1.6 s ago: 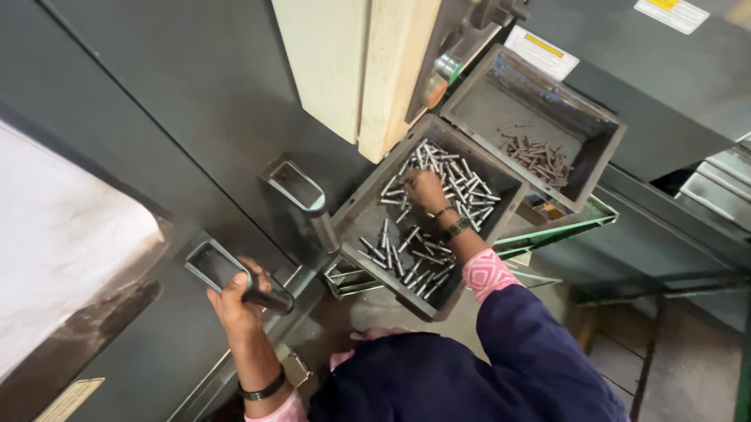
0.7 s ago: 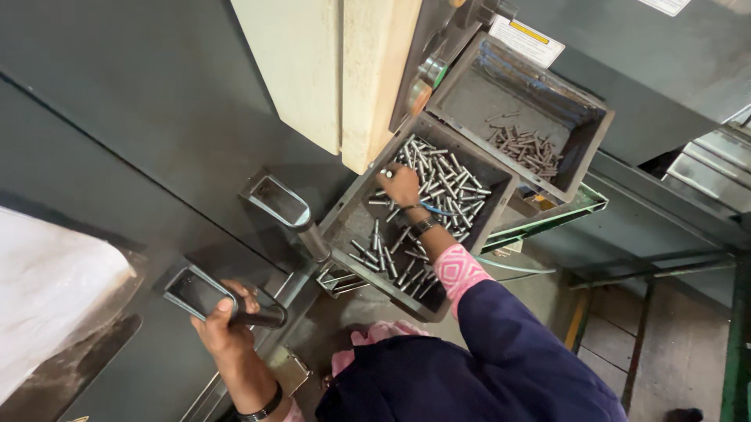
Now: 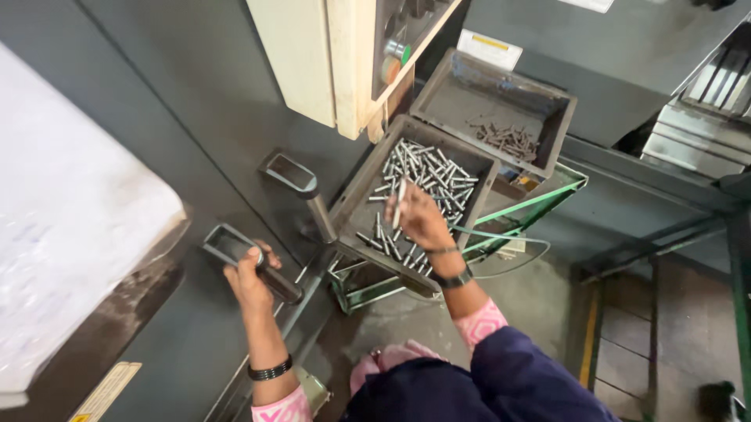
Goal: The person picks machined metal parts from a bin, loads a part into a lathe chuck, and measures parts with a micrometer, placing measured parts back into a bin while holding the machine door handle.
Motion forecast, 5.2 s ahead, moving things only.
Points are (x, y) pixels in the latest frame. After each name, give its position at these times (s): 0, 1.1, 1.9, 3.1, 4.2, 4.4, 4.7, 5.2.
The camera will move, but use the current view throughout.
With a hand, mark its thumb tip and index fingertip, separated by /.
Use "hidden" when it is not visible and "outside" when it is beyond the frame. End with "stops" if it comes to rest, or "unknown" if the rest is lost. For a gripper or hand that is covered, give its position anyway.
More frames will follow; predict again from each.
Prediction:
silver metal rod: (399, 204) (394, 311) (439, 212) hidden hidden (359, 243) (331, 330) (293, 355)
small machined metal pin: hidden hidden hidden hidden (398, 121) (373, 203) (328, 350) outside
left hand: (254, 250)/(267, 248) (245, 230)/(260, 232) (225, 256)/(235, 252) (217, 267)/(233, 260) (300, 271)/(283, 272) (349, 292)/(348, 286) (334, 353)/(328, 346) outside
right hand: (404, 205)/(407, 200) (394, 303)/(392, 309) (426, 210)/(423, 207) (396, 127)/(396, 132) (389, 128)/(390, 137) (361, 243)/(360, 243) (337, 341)/(330, 338) (297, 377)/(290, 378)

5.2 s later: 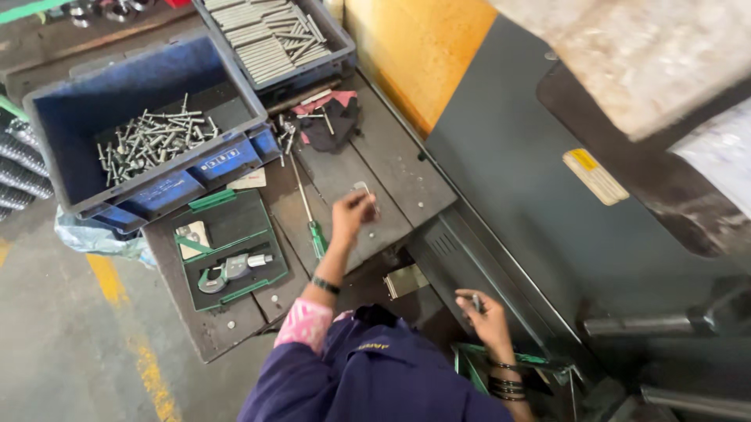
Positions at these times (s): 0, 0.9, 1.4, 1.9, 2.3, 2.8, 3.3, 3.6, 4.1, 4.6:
silver metal rod: (478, 305) (465, 279) (452, 275) (480, 313) (480, 328) (469, 341) (503, 372) outside (455, 346) (458, 343)
small machined metal pin: (365, 195) (290, 110) hidden hidden hidden hidden hidden hidden hidden hidden
left hand: (373, 197)/(375, 195) (312, 101)/(313, 101) (445, 200)/(452, 210) (609, 264)/(626, 265) (685, 339)/(682, 361) (669, 340)/(655, 352) (674, 341)/(661, 355) stops
right hand: (459, 301)/(458, 294) (451, 275)/(452, 272) (451, 273)/(449, 264) (477, 307)/(483, 301) (476, 331)/(483, 324) (462, 340)/(474, 335) (509, 383)/(522, 384) outside (468, 354)/(475, 344) (461, 345)/(471, 342)

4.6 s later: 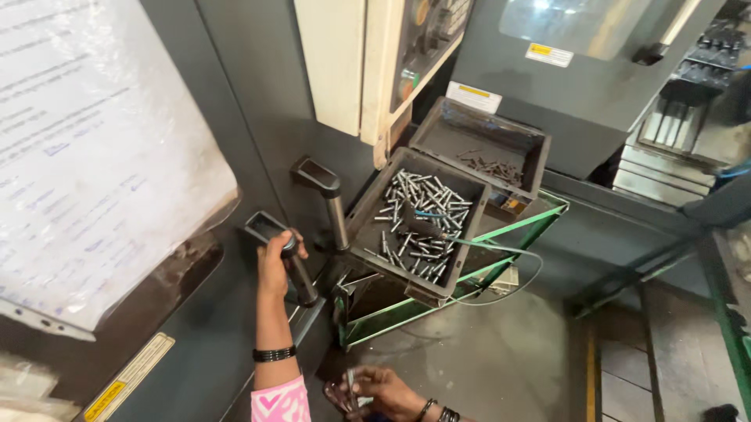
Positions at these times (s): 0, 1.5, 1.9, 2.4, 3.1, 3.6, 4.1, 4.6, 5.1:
silver metal rod: (352, 390) (367, 408) (355, 413) (354, 417) stops
right hand: (353, 388)/(345, 376) (372, 411)/(364, 397) outside/(352, 412) outside/(349, 417) stops

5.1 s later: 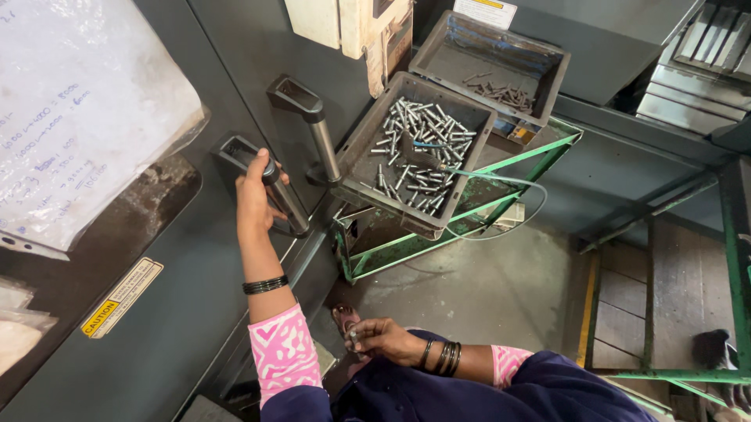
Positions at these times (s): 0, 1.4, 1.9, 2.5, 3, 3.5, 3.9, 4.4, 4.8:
right hand: (358, 346)/(350, 336) (365, 344)/(356, 334) (365, 345)/(355, 336) (367, 345)/(357, 334) (365, 343)/(356, 333) (363, 338)/(352, 323) (365, 338)/(351, 316) (364, 341)/(353, 319) (363, 339)/(354, 321)

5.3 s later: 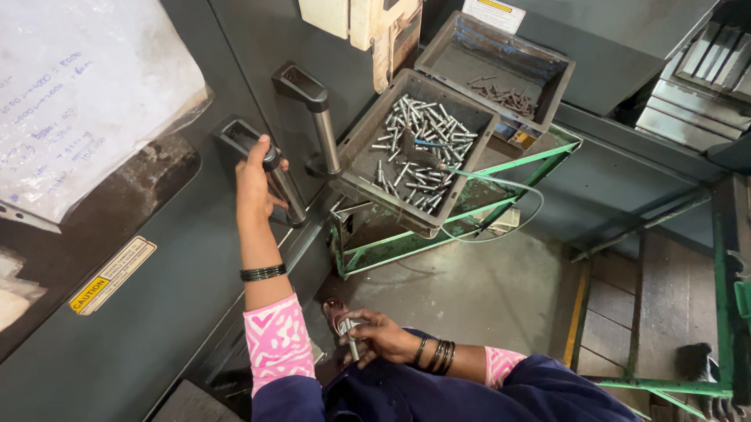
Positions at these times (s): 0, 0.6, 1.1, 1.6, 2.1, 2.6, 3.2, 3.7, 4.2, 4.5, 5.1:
right hand: (354, 330)/(343, 316) (354, 341)/(346, 332) (353, 347)/(344, 341) (355, 329)/(349, 337) (355, 325)/(346, 331) (350, 324)/(341, 333) (336, 327)/(329, 341) (345, 325)/(341, 330) (342, 329)/(337, 336) (340, 328)/(334, 335) (345, 333)/(333, 333)

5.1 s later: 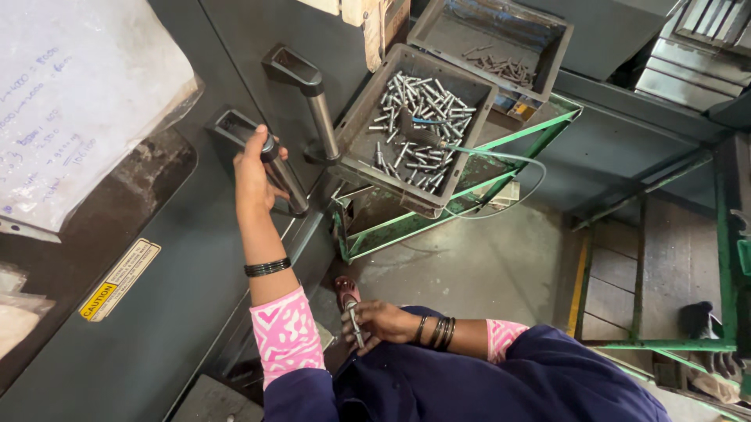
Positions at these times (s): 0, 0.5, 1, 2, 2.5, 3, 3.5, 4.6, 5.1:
silver metal rod: (356, 327) (353, 336) (352, 337) (355, 333) (355, 329) (354, 331) (358, 329) (350, 298) (291, 251)
gray sliding machine door with handle: (151, 124) (151, 124) (151, 124) (151, 124) (151, 124) (151, 124) (151, 124) (146, 145) outside
left hand: (260, 128)/(275, 141) (260, 126)/(274, 141) (259, 126)/(275, 140) (258, 128)/(273, 140) (259, 128)/(273, 141) (261, 128)/(272, 136) (259, 130)/(271, 136) (259, 150)/(272, 160) (78, 390)/(115, 373)
right hand: (355, 318)/(343, 319) (353, 330)/(346, 327) (357, 335)/(348, 327) (357, 340)/(354, 332) (359, 330)/(347, 323) (356, 334)/(344, 328) (358, 331)/(346, 323) (352, 302)/(339, 296) (293, 246)/(282, 253)

